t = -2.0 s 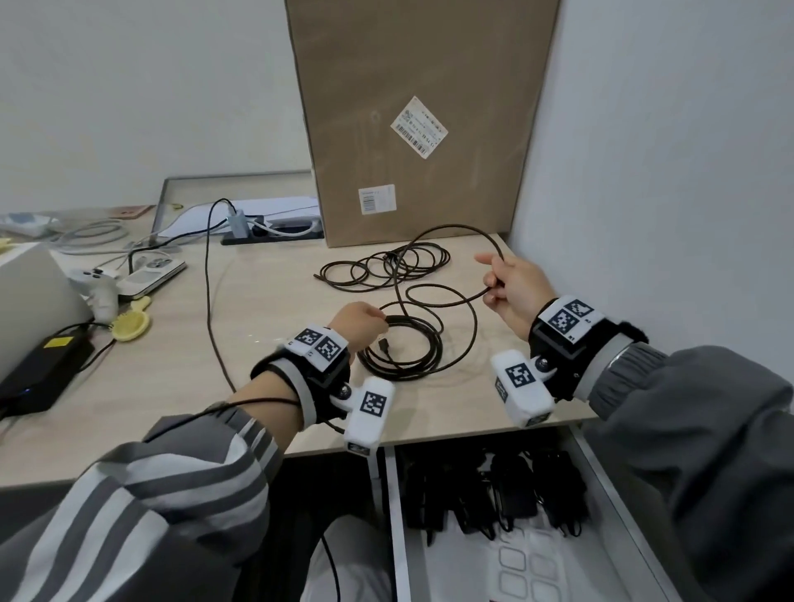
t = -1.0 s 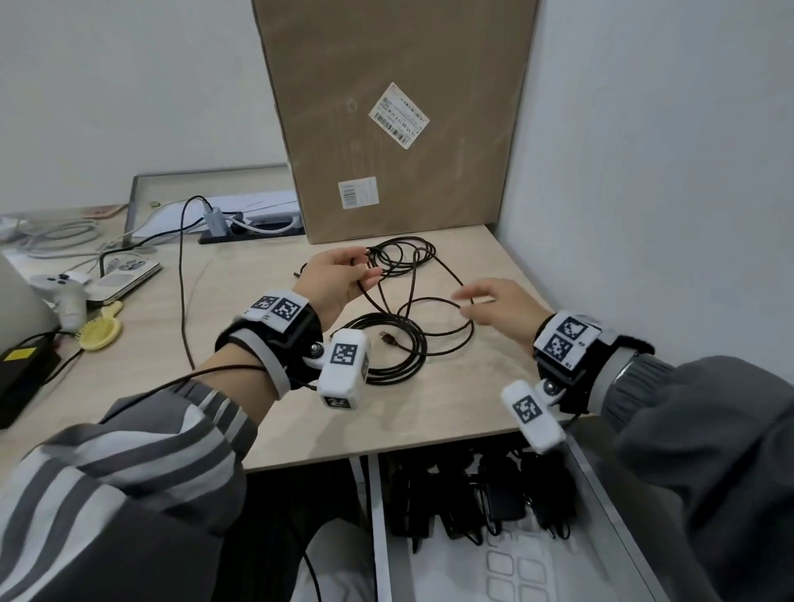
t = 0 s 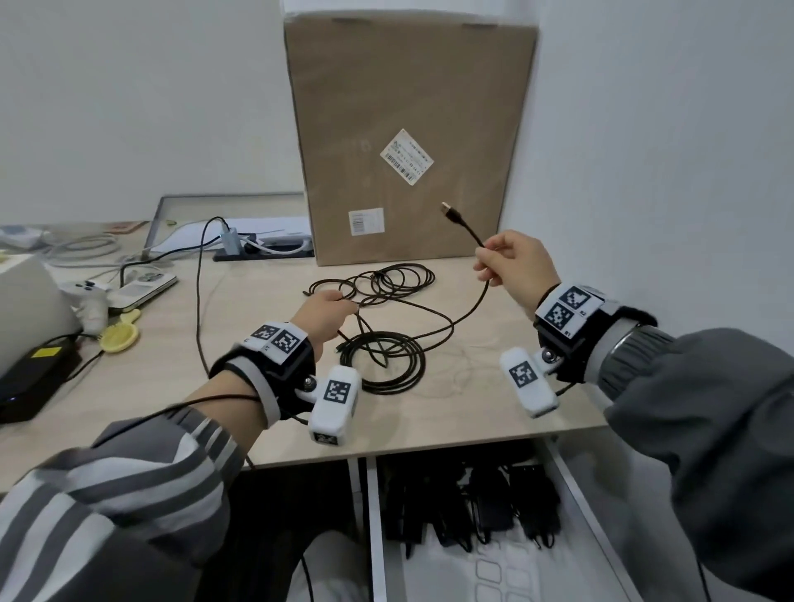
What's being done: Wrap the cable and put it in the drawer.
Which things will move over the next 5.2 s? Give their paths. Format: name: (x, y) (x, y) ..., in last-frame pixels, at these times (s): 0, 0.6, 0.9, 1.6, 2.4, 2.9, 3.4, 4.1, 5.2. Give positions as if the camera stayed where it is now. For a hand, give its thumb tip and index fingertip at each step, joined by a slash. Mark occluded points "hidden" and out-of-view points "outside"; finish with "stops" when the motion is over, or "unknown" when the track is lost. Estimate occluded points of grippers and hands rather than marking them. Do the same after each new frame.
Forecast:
thick black USB cable: (388, 355) (399, 354) (399, 360) (413, 367) (397, 362) (388, 358) (397, 360) (372, 317) (363, 339)
left hand: (355, 302)/(350, 296) (434, 378)/(418, 343) (384, 307)/(394, 321) (470, 313)/(472, 294) (382, 338)/(372, 357) (354, 311)/(384, 301) (385, 378)/(343, 346) (345, 282)/(351, 291) (334, 326)/(340, 332)
right hand: (479, 249)/(482, 251) (509, 228)/(507, 231) (538, 246)/(537, 245) (509, 240)/(495, 243) (509, 284)/(499, 283) (509, 286)/(497, 283) (506, 273)/(494, 273) (543, 267)/(533, 262) (502, 311)/(497, 298)

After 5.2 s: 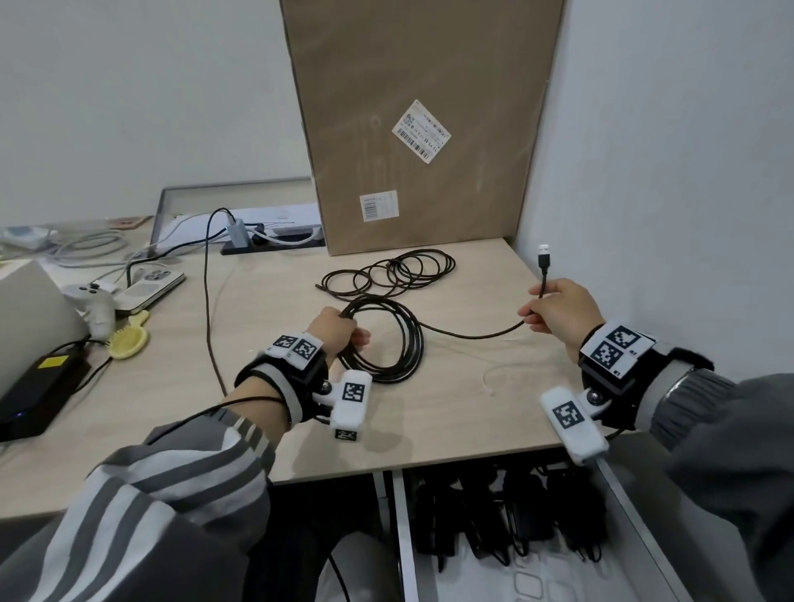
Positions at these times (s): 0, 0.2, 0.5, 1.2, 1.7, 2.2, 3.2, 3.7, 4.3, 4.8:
thick black USB cable: (382, 338) (376, 310) (404, 283) (452, 308) (451, 324) (449, 362) (440, 334) (455, 365) (435, 374) (425, 377)
left hand: (350, 324)/(357, 331) (364, 277)/(366, 284) (390, 242)/(401, 249) (428, 289)/(419, 302) (425, 274)/(434, 289) (416, 319)/(434, 332) (403, 287)/(417, 305) (445, 300)/(450, 328) (415, 307)/(407, 348) (396, 314)/(391, 356)
right hand: (537, 302)/(530, 288) (538, 314)/(548, 294) (498, 300)/(504, 275) (476, 261)/(472, 265) (465, 279)/(465, 287) (455, 322)/(464, 323) (482, 315)/(467, 308) (480, 327)/(466, 326) (488, 353)/(492, 349) (470, 364)/(462, 370)

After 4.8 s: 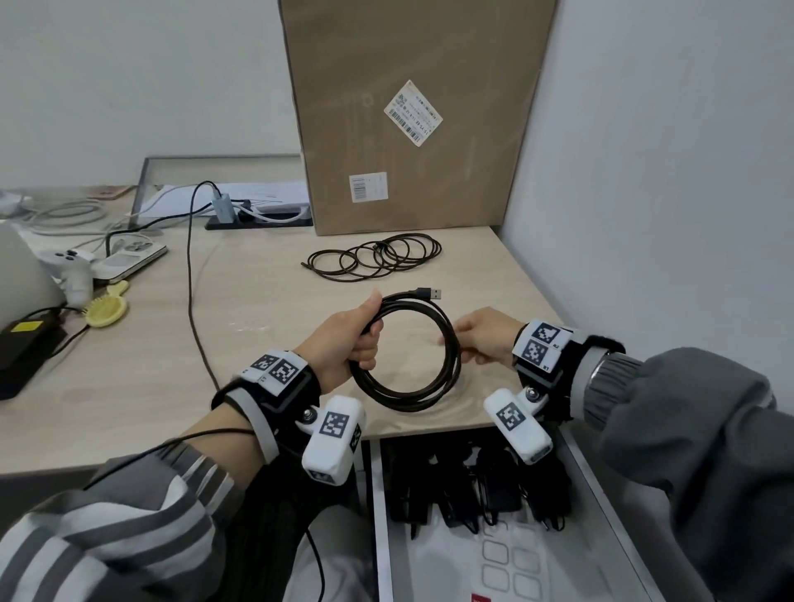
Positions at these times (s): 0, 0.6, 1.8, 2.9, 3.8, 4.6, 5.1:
thick black USB cable: (406, 353) (410, 368) (435, 379) (401, 378) (418, 336) (424, 349) (418, 355)
left hand: (380, 289)/(373, 329) (396, 298)/(384, 339) (416, 315)/(421, 354) (386, 308)/(377, 348) (384, 286)/(397, 324) (399, 285)/(419, 287) (404, 286)/(419, 289)
right hand: (450, 342)/(443, 348) (436, 318)/(414, 314) (430, 328)/(439, 345) (482, 351)/(476, 347) (510, 287)/(500, 289) (452, 307)/(445, 312) (458, 272)/(456, 278)

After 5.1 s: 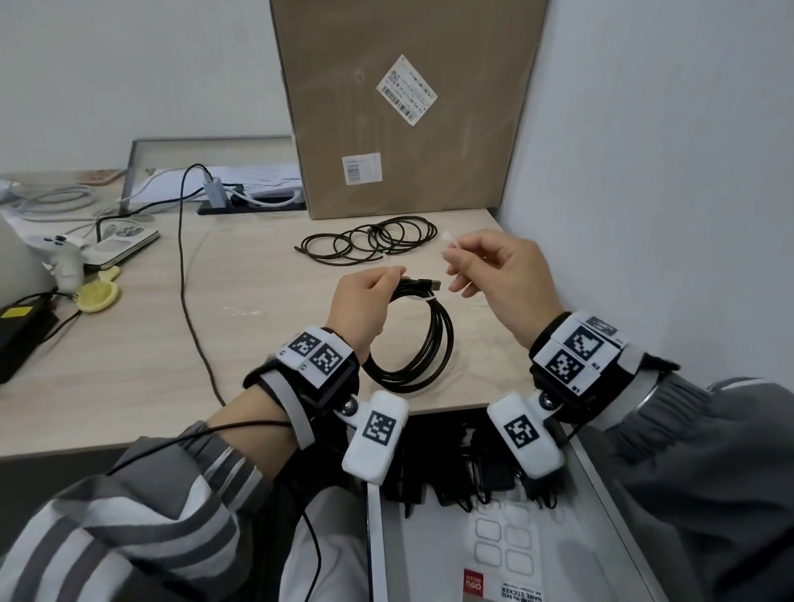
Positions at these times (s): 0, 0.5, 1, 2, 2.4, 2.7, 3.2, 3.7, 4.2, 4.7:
thick black USB cable: (409, 336) (400, 339) (399, 339) (402, 344) (405, 343) (412, 340) (415, 334) (419, 330) (422, 325) (420, 341)
white zip tie: (434, 276) (425, 293) (420, 292) (426, 301) (430, 300) (433, 300) (436, 302) (440, 302) (438, 302) (447, 311)
left hand: (394, 267)/(410, 270) (405, 267)/(419, 260) (406, 269)/(422, 280) (408, 272)/(416, 294) (411, 278)/(414, 301) (418, 271)/(417, 284) (418, 271)/(419, 285) (423, 272)/(423, 278) (425, 272)/(422, 276) (422, 281)/(411, 298)
right hand: (448, 251)/(446, 257) (431, 256)/(421, 257) (422, 261)/(415, 258) (423, 275)/(419, 269) (424, 273)/(419, 270) (425, 264)/(421, 261) (437, 264)/(428, 262) (440, 264)/(430, 261) (443, 261)/(430, 259) (422, 282)/(424, 277)

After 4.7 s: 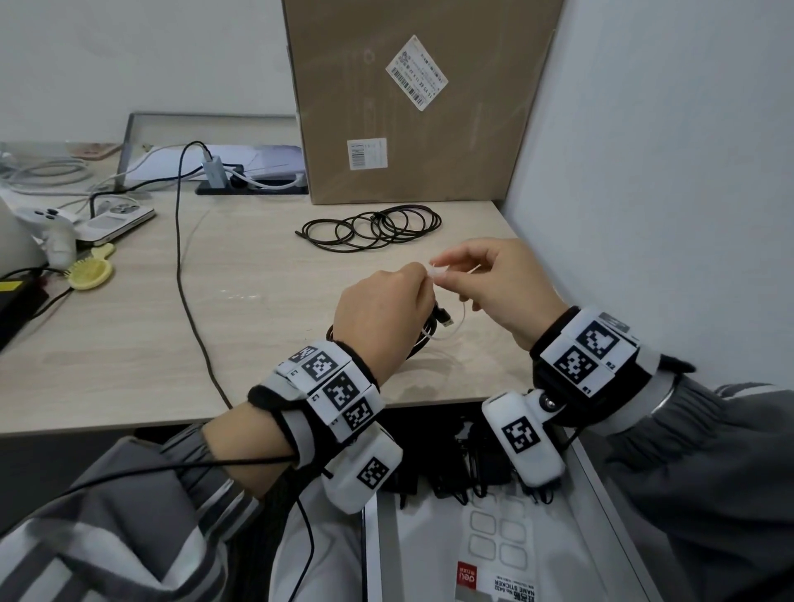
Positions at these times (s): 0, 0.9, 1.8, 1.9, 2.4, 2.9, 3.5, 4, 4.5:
thick black USB cable: (424, 331) (421, 352) (407, 339) (412, 338) (449, 385) (500, 508) (522, 527) (541, 530) (536, 520)
white zip tie: (453, 302) (451, 300) (440, 230) (424, 222) (403, 252) (497, 473) (497, 500) (464, 449) (511, 502)
left hand: (429, 270)/(416, 287) (452, 272)/(455, 286) (405, 262)/(416, 278) (397, 265)/(411, 279) (410, 288)/(431, 337) (466, 439)/(487, 417) (477, 486)/(480, 481) (485, 503)/(494, 485) (500, 480)/(492, 483)
right hand: (429, 271)/(431, 266) (451, 256)/(454, 260) (482, 224)/(471, 237) (455, 277)/(457, 269) (478, 361)/(478, 364) (537, 476)/(527, 487) (572, 526)/(554, 503) (588, 521)/(569, 512) (585, 516)/(566, 504)

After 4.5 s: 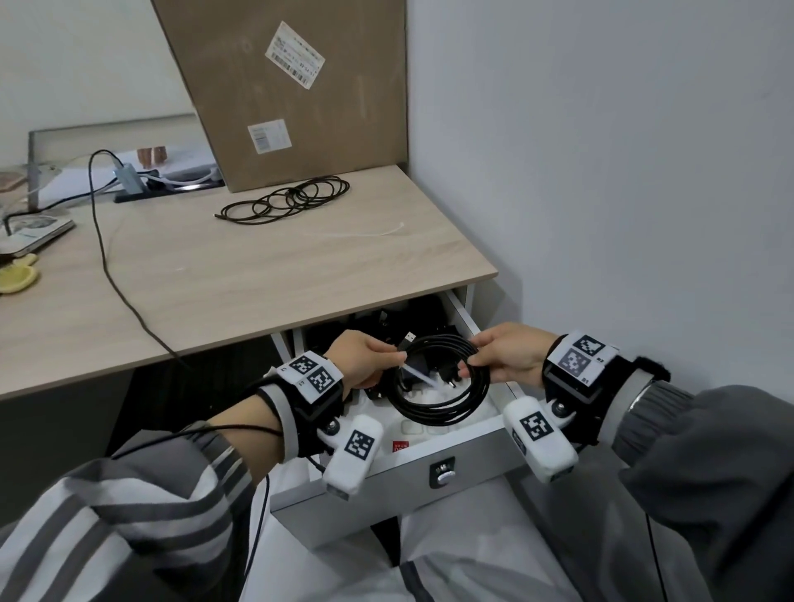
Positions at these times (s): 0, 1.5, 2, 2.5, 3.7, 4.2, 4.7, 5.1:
thick black USB cable: (437, 379) (465, 411) (450, 410) stops
thin black cable: (284, 200) (284, 200) (284, 200) (284, 200) (291, 200) (287, 185) (264, 140) (292, 143)
white zip tie: (419, 374) hidden (406, 436) (406, 436) hidden hidden hidden hidden
left hand: (405, 357)/(402, 363) (424, 408)/(418, 412) unknown
right hand: (473, 366)/(457, 362) (472, 363)/(488, 354) (466, 366)/(486, 366) (437, 352)/(439, 355) (313, 194)/(313, 201) (307, 182)/(294, 182) (265, 93)/(273, 57) (311, 48)/(296, 58)

